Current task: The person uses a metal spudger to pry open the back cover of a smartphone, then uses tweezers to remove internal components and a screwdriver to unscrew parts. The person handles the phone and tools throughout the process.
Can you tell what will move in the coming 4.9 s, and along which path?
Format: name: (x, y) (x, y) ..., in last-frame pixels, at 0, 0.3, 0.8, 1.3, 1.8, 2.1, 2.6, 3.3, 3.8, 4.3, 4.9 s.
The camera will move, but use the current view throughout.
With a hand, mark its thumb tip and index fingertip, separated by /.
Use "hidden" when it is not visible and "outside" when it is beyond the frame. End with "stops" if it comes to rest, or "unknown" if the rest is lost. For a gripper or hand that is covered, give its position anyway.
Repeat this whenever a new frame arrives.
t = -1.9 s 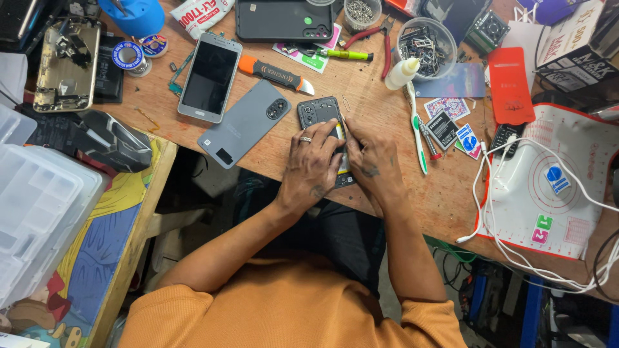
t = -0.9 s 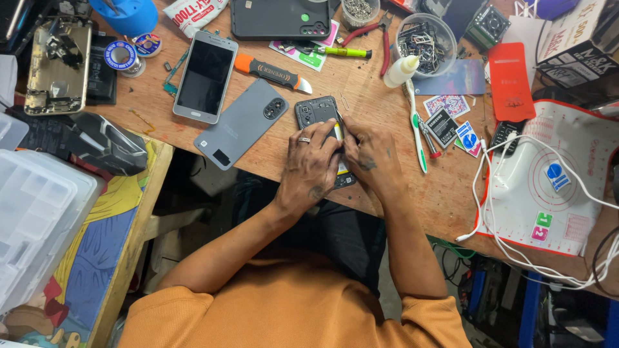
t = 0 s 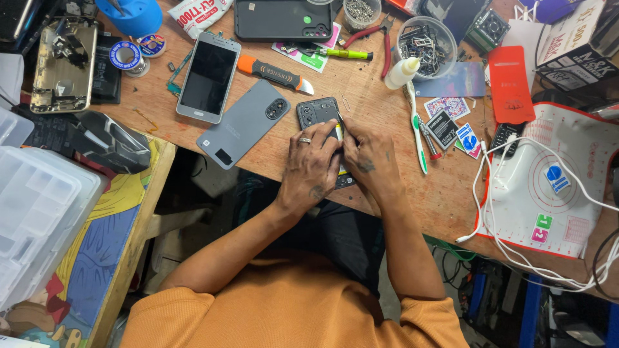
black smartphone with exposed battery: (326, 141) (326, 142) (325, 141) (325, 141) (325, 142) (325, 143) (324, 142) (323, 154) stops
metal tweezers: (348, 132) (347, 131) (345, 129) (347, 132) (347, 129) (346, 127) (346, 125) (356, 143) (350, 141) (347, 137) (368, 132)
left hand: (340, 157)/(339, 142) (340, 157)/(338, 140) (339, 156)/(337, 143) (339, 158)/(338, 144) (339, 160)/(339, 145) (339, 158)/(338, 144) (339, 159)/(338, 145) (339, 160)/(338, 149) (341, 158)/(339, 146) (340, 158)/(338, 147) (340, 163)/(337, 159)
right hand: (346, 133)/(343, 119) (347, 132)/(343, 119) (342, 126)/(340, 111) (344, 133)/(341, 124) (347, 129)/(345, 112) (344, 125)/(340, 111) (341, 122)/(340, 107) (346, 139)/(347, 125) (345, 137)/(342, 122) (344, 132)/(340, 114) (362, 132)/(362, 113)

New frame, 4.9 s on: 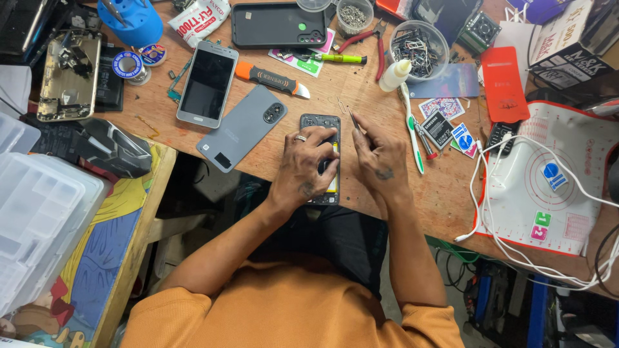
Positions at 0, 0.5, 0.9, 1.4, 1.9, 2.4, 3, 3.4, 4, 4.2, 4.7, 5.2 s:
metal tweezers: (364, 133) (363, 156) (365, 162) (378, 158) (373, 164) (372, 167) (370, 167) (371, 169) (372, 167) (376, 172) (370, 172) (369, 172)
left hand: (336, 165)/(333, 161) (348, 147)/(348, 131) (349, 138)/(345, 139) (358, 179)/(345, 146) (344, 172)/(343, 157) (361, 149)/(354, 148) (355, 159)/(348, 153) (353, 167)/(349, 160) (351, 169)/(350, 164) (344, 173)/(344, 168) (350, 166)/(350, 161) (351, 165)/(345, 165)
right hand: (357, 133)/(357, 115) (358, 157)/(358, 138) (359, 166)/(359, 148) (374, 161)/(377, 148) (370, 168)/(373, 154) (369, 171)/(374, 156) (369, 173)/(368, 156) (369, 170)/(365, 156) (368, 171)/(365, 153) (373, 180)/(368, 160) (369, 177)/(365, 159) (365, 176)/(361, 157)

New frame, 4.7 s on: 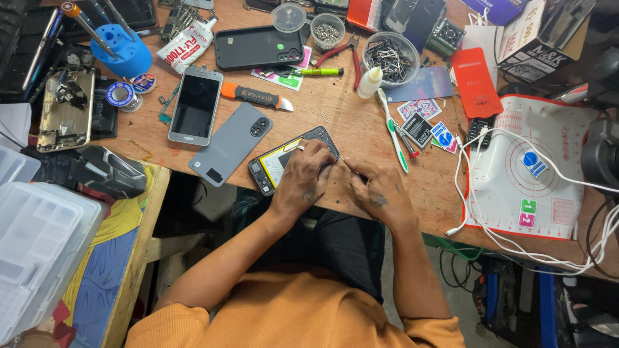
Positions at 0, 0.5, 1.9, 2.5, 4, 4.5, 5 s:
metal tweezers: (353, 171) (352, 171) (352, 169) (345, 161) (365, 160) (359, 175) (395, 204)
left hand: (333, 167)/(331, 162) (334, 166)/(328, 167) (332, 168)/(326, 165) (331, 168)/(327, 165) (321, 175)/(320, 162) (335, 184)/(314, 185) (347, 202)/(324, 200)
right hand: (352, 176)/(347, 160) (348, 176)/(343, 157) (348, 172)/(342, 155) (340, 166)/(337, 148) (360, 164)/(361, 148) (356, 175)/(354, 159) (383, 203)/(377, 187)

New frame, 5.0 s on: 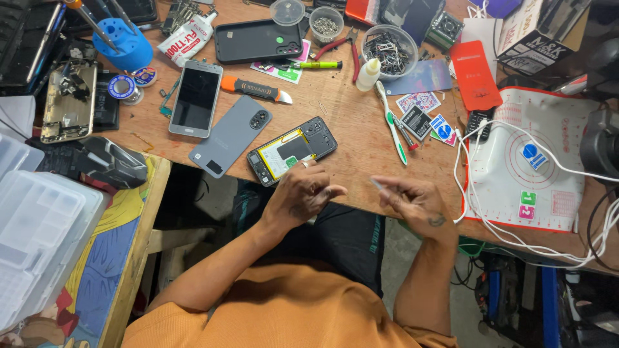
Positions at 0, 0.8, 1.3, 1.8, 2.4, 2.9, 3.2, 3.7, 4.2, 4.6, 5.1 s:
black smartphone with exposed battery: (292, 151) (254, 124) (239, 120) stops
metal tweezers: (392, 192) (382, 150) (399, 151) stops
left hand: (346, 192)/(322, 190) (278, 137)/(253, 101) (265, 120)/(247, 95) (265, 130)/(273, 118) (263, 133)/(273, 124) (291, 142)/(292, 135) (292, 143)/(294, 136) (279, 140)/(280, 126) (258, 138)/(279, 126) (246, 149)/(273, 132) (271, 141)/(290, 134)
right hand: (381, 193)/(375, 178) (374, 149)/(379, 138) (325, 185)/(362, 143) (269, 226)/(281, 177) (276, 195)/(291, 146) (328, 113)/(336, 109) (327, 89)/(333, 93) (300, 144)/(324, 97) (281, 217)/(271, 186) (282, 150)/(303, 102) (334, 161)/(337, 135)

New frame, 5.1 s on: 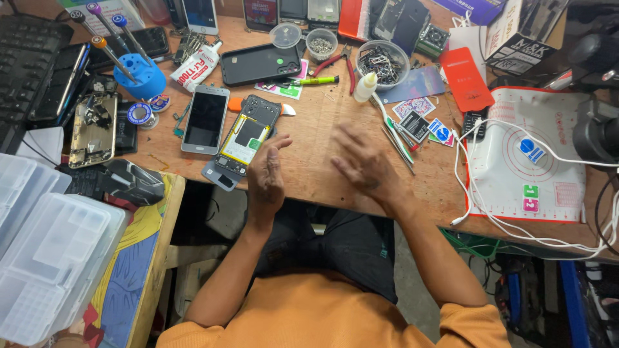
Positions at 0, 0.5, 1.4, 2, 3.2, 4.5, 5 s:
black smartphone with exposed battery: (248, 134) (248, 134) (247, 137) (247, 138) (293, 142) (305, 143) (309, 139)
small plastic squeeze bottle with yellow nozzle: (365, 87) (365, 87) (360, 59) (345, 57) stops
left hand: (270, 148)/(288, 143) (291, 148)/(302, 143) (273, 144)/(241, 114) (270, 146)/(237, 115) (288, 135)/(300, 137) (320, 135)/(307, 116) (314, 125)/(299, 109)
right hand: (333, 165)/(334, 141) (279, 248)/(279, 195) (346, 60)/(360, 56) (333, 54)/(348, 50) (327, 98)/(329, 95) (338, 115)/(338, 111) (337, 108)/(336, 108)

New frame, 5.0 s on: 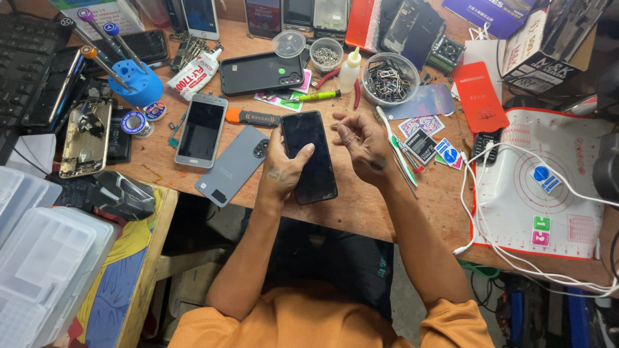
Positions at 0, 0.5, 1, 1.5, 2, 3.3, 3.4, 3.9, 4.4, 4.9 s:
black smartphone with exposed battery: (309, 158) (331, 174) (335, 172) (306, 158) (306, 157) (300, 148) (299, 149) (319, 144) (320, 138) (320, 138)
thin metal ejector pin: (336, 125) (336, 122) (342, 115) (339, 129) (332, 132) (351, 136) (351, 140) (323, 132) (292, 123) (290, 124)
left hand: (314, 144)/(301, 125) (338, 164)/(330, 129) (340, 156)/(347, 149) (333, 152)/(294, 134) (335, 153)/(293, 132) (315, 142)/(296, 128) (304, 139)/(307, 127) (314, 136)/(322, 147) (291, 120)/(293, 122) (291, 122)/(293, 128)
right hand: (340, 127)/(339, 126) (339, 119)/(339, 122) (345, 117)/(344, 116) (344, 132)/(345, 125) (334, 136)/(338, 131) (352, 134)/(356, 129) (351, 138)/(355, 133) (314, 186)/(328, 114) (311, 178)/(339, 104) (315, 176)/(342, 104)

